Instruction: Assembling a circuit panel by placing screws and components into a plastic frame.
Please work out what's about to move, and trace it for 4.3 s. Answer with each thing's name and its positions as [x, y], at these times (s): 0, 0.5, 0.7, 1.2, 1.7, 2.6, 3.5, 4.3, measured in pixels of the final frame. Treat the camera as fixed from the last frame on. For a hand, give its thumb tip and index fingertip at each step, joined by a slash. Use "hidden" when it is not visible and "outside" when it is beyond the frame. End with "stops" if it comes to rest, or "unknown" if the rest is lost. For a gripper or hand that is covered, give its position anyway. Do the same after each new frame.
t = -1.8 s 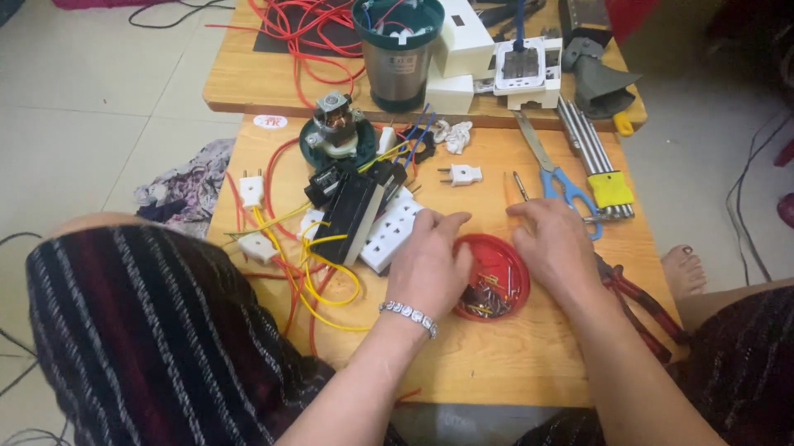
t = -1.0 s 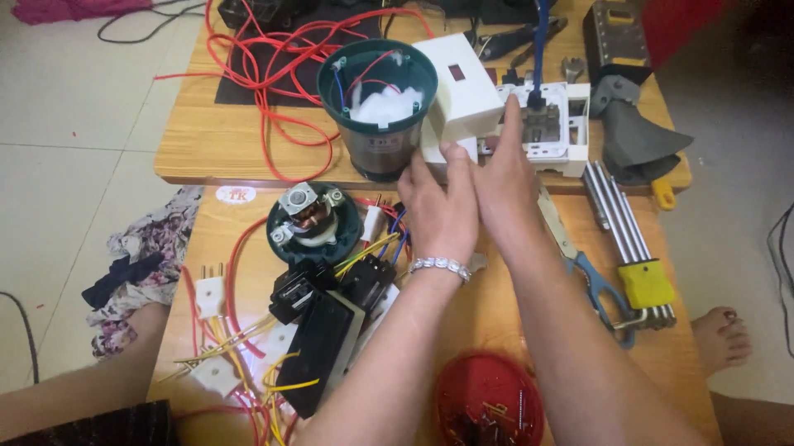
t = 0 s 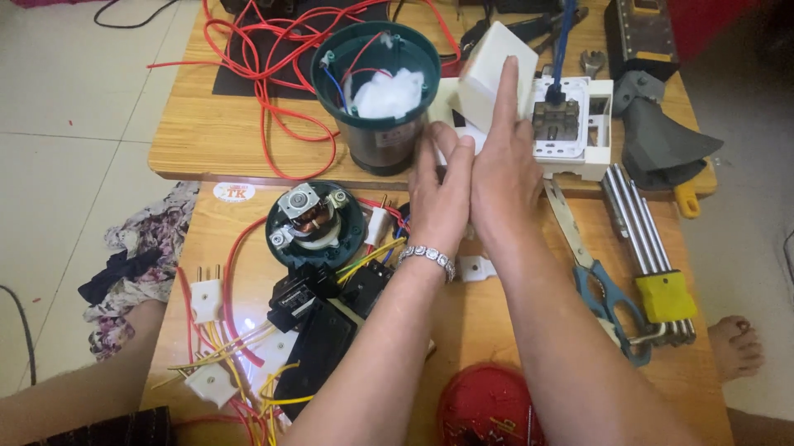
white box with rectangular slot: [496, 74] [499, 89] [522, 106] [579, 314] [527, 360] [507, 275] [488, 263] [498, 231]
white box with rectangular slot: [447, 114] [450, 118] [458, 137] [478, 292] [444, 363] [488, 325] [507, 314] [507, 314]
cream open mounting box: [591, 134] [591, 134] [591, 134] [591, 134] [591, 134] [591, 134] [569, 126] [474, 283]
left hand: [468, 146]/[431, 131] [483, 152]/[456, 136] [522, 199]/[467, 157] outside/[503, 338] outside/[480, 398] [525, 377]/[448, 298] [474, 326]/[477, 286] [441, 342]/[390, 261]
right hand: [441, 117]/[516, 58] [458, 147]/[501, 98] [476, 175]/[530, 125] [519, 363]/[600, 317] [494, 420]/[558, 351] [515, 321]/[556, 290] [591, 157]/[606, 149] [576, 311]/[552, 283]

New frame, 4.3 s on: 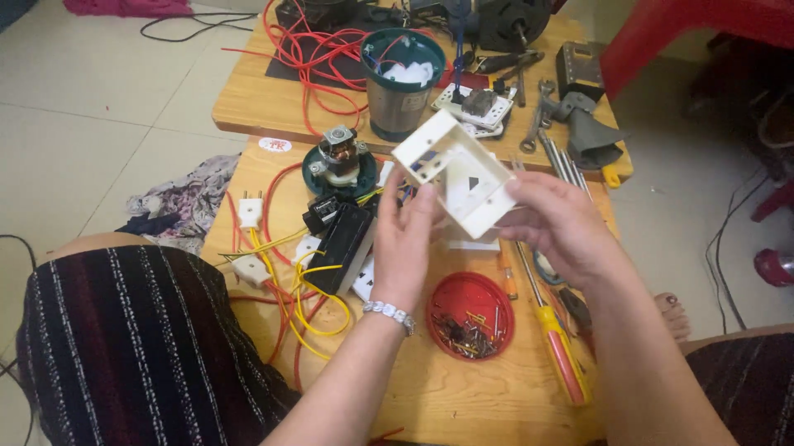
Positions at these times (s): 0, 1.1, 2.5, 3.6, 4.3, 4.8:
cream open mounting box: [454, 173] [444, 178] [402, 269] [561, 208] [531, 218] [531, 218]
socket module with blue wires: [479, 105] [471, 105] [590, 254] [682, 255] [512, 247] [411, 272]
white rectangular plastic frame: hidden [463, 111] [590, 267] [686, 261] [521, 260] [411, 284]
left hand: [434, 179]/[401, 166] [409, 179]/[387, 156] [410, 293]/[443, 270] [563, 187]/[543, 159] [537, 255]/[479, 235] [422, 288]/[395, 262]
right hand: [511, 180]/[501, 179] [489, 109]/[489, 113] [608, 298]/[603, 292] [681, 292]/[671, 284] [546, 304]/[552, 290] [511, 291]/[525, 280]

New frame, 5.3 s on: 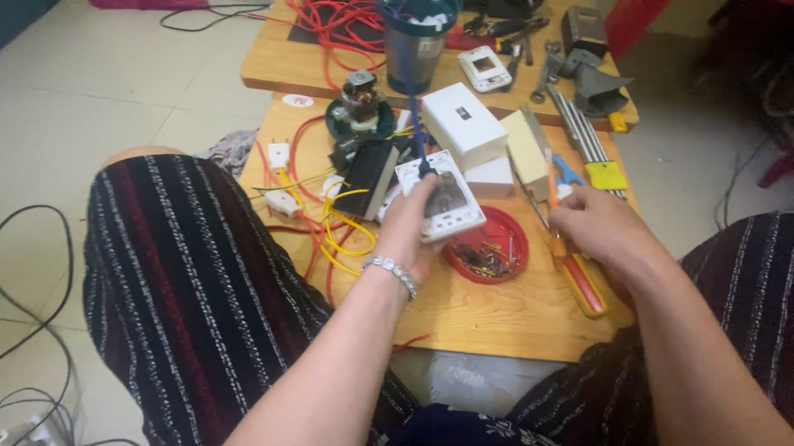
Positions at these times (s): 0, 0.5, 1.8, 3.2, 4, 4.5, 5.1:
small orange screwdriver: [555, 217] [528, 217] [504, 267] [538, 250] [553, 249] [562, 249] [550, 210]
socket module with blue wires: [440, 196] [437, 203] [430, 186] [434, 182] [456, 223] [460, 240] [494, 237]
white rectangular plastic frame: [440, 198] [449, 206] [441, 187] [445, 184] [470, 224] [473, 242] [505, 241]
left hand: [433, 170]/[425, 182] [468, 177]/[432, 171] [456, 168]/[431, 165] [443, 157]/[416, 150] [491, 227]/[474, 181] [481, 222]/[485, 200] [536, 227]/[505, 223]
right hand: [551, 218]/[556, 220] [542, 228]/[525, 223] [511, 251]/[488, 238] [540, 218]/[519, 209] [552, 256]/[541, 249] [563, 250]/[553, 259] [539, 222]/[550, 226]

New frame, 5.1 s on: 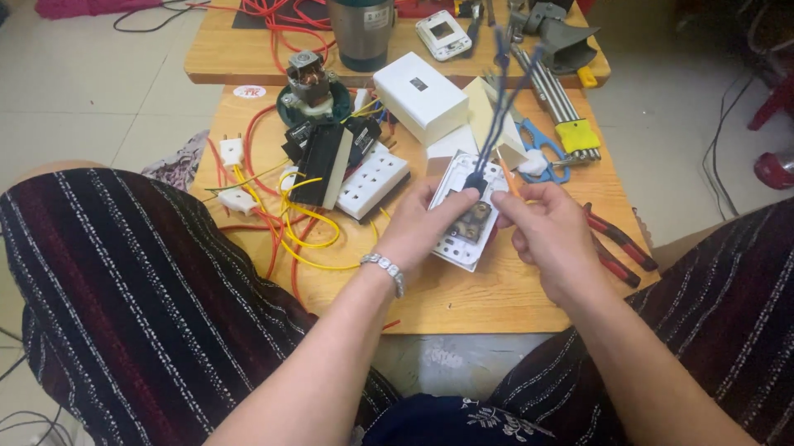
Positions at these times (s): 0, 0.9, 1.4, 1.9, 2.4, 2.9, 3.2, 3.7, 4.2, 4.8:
small orange screwdriver: [509, 177] [435, 120] [388, 77] [489, 98] [510, 186] [501, 191] [498, 191] [510, 216] [508, 231] [515, 241]
socket module with blue wires: [466, 213] [399, 120] [360, 86] stops
white rectangular plastic frame: [466, 216] [374, 163] [412, 178] [423, 167] [429, 176] [391, 158] [391, 153] [424, 181] [428, 182] [444, 162]
left hand: [491, 197]/[467, 197] [320, 119]/[367, 134] [376, 159]/[403, 161] [385, 163]/[403, 157] [395, 164]/[411, 152] [413, 161]/[440, 141] [417, 156]/[451, 134] [395, 170]/[410, 172] [409, 171]/[416, 173] [415, 149]/[426, 146]
right hand: [498, 192]/[513, 194] [396, 145]/[402, 131] [347, 91]/[362, 90] [459, 124]/[466, 115] [513, 209]/[511, 191] [499, 215]/[506, 196] [499, 217]/[503, 198] [497, 221]/[500, 206] [506, 197]/[503, 193] [450, 56]/[442, 59]

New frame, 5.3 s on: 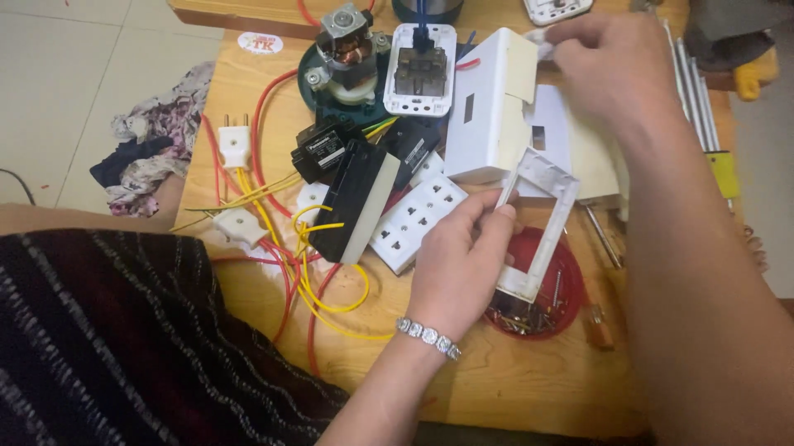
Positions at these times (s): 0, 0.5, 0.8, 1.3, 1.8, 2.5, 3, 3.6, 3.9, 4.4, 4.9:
red dish of screws: [531, 285] [531, 285] [531, 285] [531, 285] [537, 321] outside outside [544, 397] [594, 408] [580, 399] [580, 399]
white rectangular plastic frame: [531, 225] [550, 304] [550, 351] [522, 344] [534, 362] [545, 361] [540, 372] [540, 372] [540, 372] [533, 358] [532, 357]
crumpled white tissue: [541, 45] [726, 141] [683, 331] [609, 346] [595, 325] [575, 330] [594, 326] [636, 321] [644, 319] [577, 305] [526, 264]
left hand: [507, 216]/[511, 200] [515, 258]/[527, 246] [508, 293]/[519, 271] [495, 297]/[498, 283] [505, 309]/[492, 281] [511, 315]/[493, 266] outside/[502, 393] [505, 389]/[504, 363] [545, 427]/[559, 392] [513, 384]/[453, 310] [510, 380]/[468, 294]
right hand: [576, 51]/[555, 35] [734, 155]/[768, 144] [717, 355]/[719, 337] [575, 389]/[600, 318] [592, 342]/[590, 321] [572, 348]/[577, 315] [611, 334]/[600, 309] [656, 326]/[647, 307] [665, 328]/[664, 297] [597, 319]/[600, 291] [544, 262]/[544, 245]

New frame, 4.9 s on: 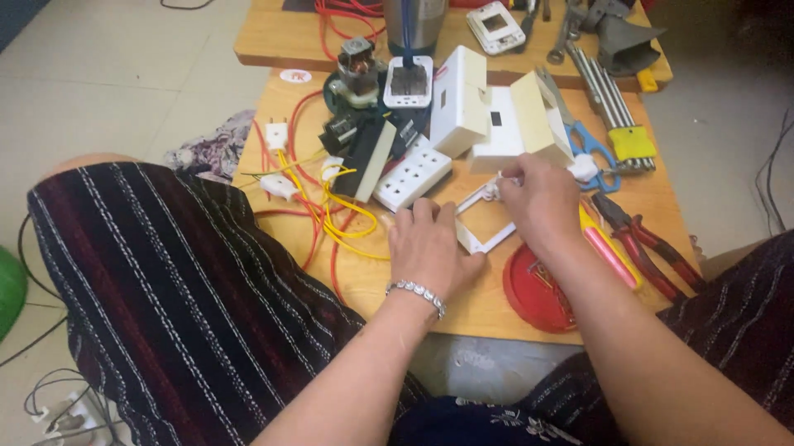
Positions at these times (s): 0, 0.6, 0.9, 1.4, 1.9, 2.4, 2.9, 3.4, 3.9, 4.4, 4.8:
white rectangular plastic frame: [488, 216] [481, 208] [481, 210] [480, 211] [497, 207] stops
crumpled white tissue: [493, 191] [496, 181] [498, 176] [481, 202] [463, 232] [464, 233] [463, 234] [471, 237] [473, 241] [468, 232] hidden
right hand: [504, 185]/[505, 176] [483, 199]/[482, 194] [499, 182]/[501, 183] [479, 200]/[479, 198] [475, 241]/[470, 241] [469, 232]/[466, 234] [465, 228]/[462, 230] [479, 235]/[475, 241] [484, 239]/[479, 245] [480, 233]/[474, 237] [466, 227]/[458, 222]

